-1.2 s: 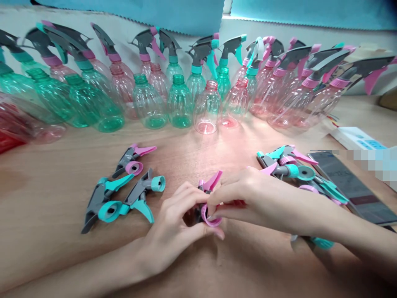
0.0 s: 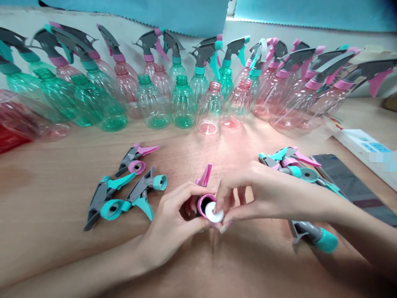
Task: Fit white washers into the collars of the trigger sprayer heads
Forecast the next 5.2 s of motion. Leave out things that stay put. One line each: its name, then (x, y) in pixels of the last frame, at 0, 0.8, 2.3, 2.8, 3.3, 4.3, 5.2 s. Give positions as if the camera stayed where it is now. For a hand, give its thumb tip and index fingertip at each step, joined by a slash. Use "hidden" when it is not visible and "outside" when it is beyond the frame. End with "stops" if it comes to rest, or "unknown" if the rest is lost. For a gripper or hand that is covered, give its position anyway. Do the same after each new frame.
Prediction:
pink and grey trigger sprayer head: (203, 199) (204, 199) (203, 204) (205, 205) (207, 211) hidden (124, 174)
white washer: (215, 213) (210, 202) (209, 210) (211, 213) (211, 223) hidden hidden
pink and grey trigger sprayer head: (280, 172) (280, 172) (280, 172) (280, 172) (280, 172) (280, 172) (278, 182)
left hand: (218, 218)/(216, 201) (219, 218)/(215, 203) (223, 229)/(219, 207) (228, 234)/(220, 209) (224, 229)/(222, 213) (162, 195)/(171, 179) (266, 191)/(267, 186)
right hand: (224, 228)/(219, 218) (222, 211)/(216, 214) (220, 219)/(210, 214) (226, 218)/(218, 218) (219, 223)/(212, 226) (241, 196)/(232, 185) (275, 147)/(261, 143)

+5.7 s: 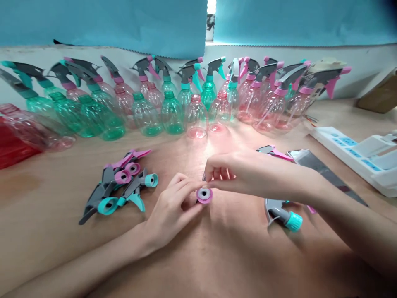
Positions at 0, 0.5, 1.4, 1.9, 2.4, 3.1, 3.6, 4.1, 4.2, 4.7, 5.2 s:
pink and grey trigger sprayer head: (203, 195) (192, 183) (188, 179) (189, 183) (187, 184) (189, 184) (191, 188) (192, 189) (193, 190) (193, 194) (186, 183)
white washer: (204, 194) (197, 189) (198, 192) (199, 193) (197, 191) (200, 195) (204, 200) (203, 199) (204, 201) (201, 191) (199, 183)
left hand: (201, 200)/(209, 189) (197, 196)/(201, 183) (195, 197)/(206, 179) (198, 200)/(205, 180) (200, 199)/(203, 183) (198, 198)/(206, 184) (199, 202)/(207, 192) (199, 201)/(207, 193) (200, 203)/(209, 195) (202, 203)/(205, 195) (199, 192)/(198, 179)
right hand: (213, 186)/(216, 187) (204, 191)/(206, 191) (197, 198)/(202, 185) (200, 193)/(201, 178) (201, 194)/(198, 167) (196, 202)/(194, 178) (208, 207)/(196, 182) (206, 206)/(190, 178) (205, 209)/(188, 181) (205, 209)/(191, 189) (199, 186)/(194, 178)

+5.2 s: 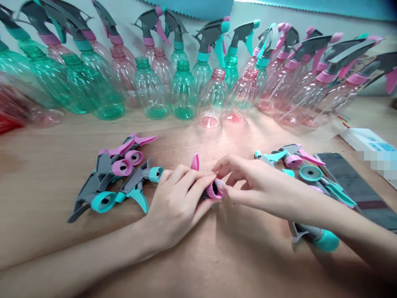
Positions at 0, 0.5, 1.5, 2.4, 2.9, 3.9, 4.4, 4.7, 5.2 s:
white washer: (219, 185) (219, 189) hidden (236, 180) (223, 186) (213, 188) (214, 191) (216, 195) (190, 187)
left hand: (215, 194)/(215, 179) (214, 195)/(214, 180) (212, 194)/(214, 181) (211, 193)/(214, 180) (212, 193)/(214, 179) (212, 195)/(216, 180) (216, 200)/(220, 183) (217, 202)/(221, 185) (218, 207)/(218, 200)
right hand: (219, 190)/(212, 178) (229, 182)/(234, 165) (231, 159)/(232, 167) (226, 174)/(217, 181) (223, 188)/(217, 189) (228, 187)/(213, 169) (225, 190)/(212, 170) (225, 192)/(212, 170) (228, 195)/(219, 198)

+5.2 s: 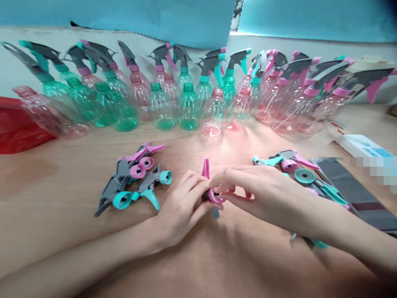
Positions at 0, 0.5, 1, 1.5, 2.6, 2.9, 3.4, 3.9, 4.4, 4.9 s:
pink and grey trigger sprayer head: (210, 189) (169, 172) (164, 156) stops
white washer: (196, 184) (175, 177) hidden hidden hidden hidden hidden hidden hidden hidden
teal and grey trigger sprayer head: (265, 162) (265, 162) (265, 162) (272, 173) (209, 188) (209, 189) (207, 187) (206, 186) (207, 188) (209, 190)
white washer: hidden hidden hidden hidden (219, 196) (215, 193) (214, 188) (213, 187) (214, 188) (225, 170)
left hand: (219, 202)/(219, 197) (174, 187)/(179, 165) (184, 163)/(190, 150) (284, 185)/(285, 176) (212, 200)/(219, 192) (210, 198)/(214, 197) (203, 194)/(216, 185) (204, 192)/(215, 183) (205, 193)/(215, 184) (211, 198)/(217, 188)
right hand: (227, 191)/(220, 194) (222, 214)/(209, 207) (253, 190)/(241, 167) (298, 159)/(282, 130) (227, 197)/(229, 197) (223, 200)/(225, 194) (225, 197)/(226, 194) (220, 193)/(223, 192) (223, 191)/(220, 192) (234, 171)/(227, 164)

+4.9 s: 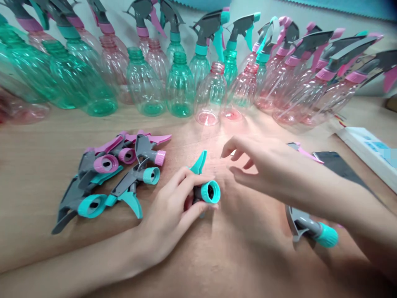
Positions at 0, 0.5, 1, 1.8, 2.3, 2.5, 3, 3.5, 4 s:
teal and grey trigger sprayer head: (203, 188) (205, 186) (204, 184) (206, 181) (209, 182) (211, 185) (210, 187) (208, 188) (206, 192)
white washer: (223, 167) (232, 150) (232, 164) (230, 192) (250, 183) (226, 189) (214, 191) (214, 192) (216, 197)
left hand: (207, 201)/(214, 190) (205, 199)/(214, 186) (209, 200)/(212, 184) (206, 196)/(209, 182) (210, 197)/(210, 186) (211, 198)/(212, 187) (210, 198)/(213, 190) (210, 200)/(217, 184) (215, 206)/(218, 189)
right hand: (235, 169)/(227, 161) (234, 155)/(231, 139) (223, 185)/(210, 158) (225, 187)/(224, 191) (242, 181)/(237, 188) (218, 183)/(212, 190) (226, 181)/(222, 185) (225, 195)/(217, 186) (232, 202)/(211, 177)

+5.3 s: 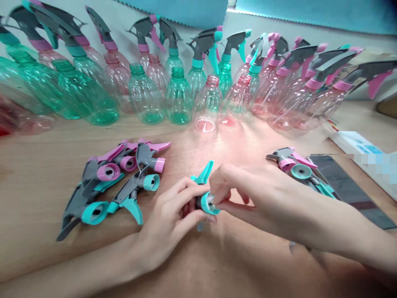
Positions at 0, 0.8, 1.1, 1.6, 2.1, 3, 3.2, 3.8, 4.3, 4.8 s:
teal and grey trigger sprayer head: (204, 197) (120, 176) (124, 179) stops
white washer: (211, 203) (125, 184) (126, 184) stops
teal and grey trigger sprayer head: (308, 235) (308, 235) (308, 235) (318, 237) (253, 202) (211, 202) (208, 197) (208, 196) (207, 198) (206, 195)
bunch of pink and teal sprayer heads: (302, 171) (302, 171) (302, 171) (302, 171) (302, 171) (255, 180) (249, 183) (255, 183) stops
left hand: (208, 207)/(216, 198) (126, 194)/(134, 168) (138, 188)/(147, 166) (323, 259)/(327, 224) (261, 215)/(267, 199) (215, 214)/(224, 200) (211, 210)/(218, 195) (210, 208)/(220, 196) (209, 207)/(215, 199) (212, 208)/(215, 193)
right hand: (221, 203)/(222, 201) (232, 238)/(222, 221) (242, 204)/(235, 190) (321, 186)/(308, 172) (286, 191)/(272, 180) (240, 202)/(235, 169) (234, 207)/(228, 173) (226, 206)/(231, 211) (223, 215)/(231, 200) (221, 203)/(231, 192)

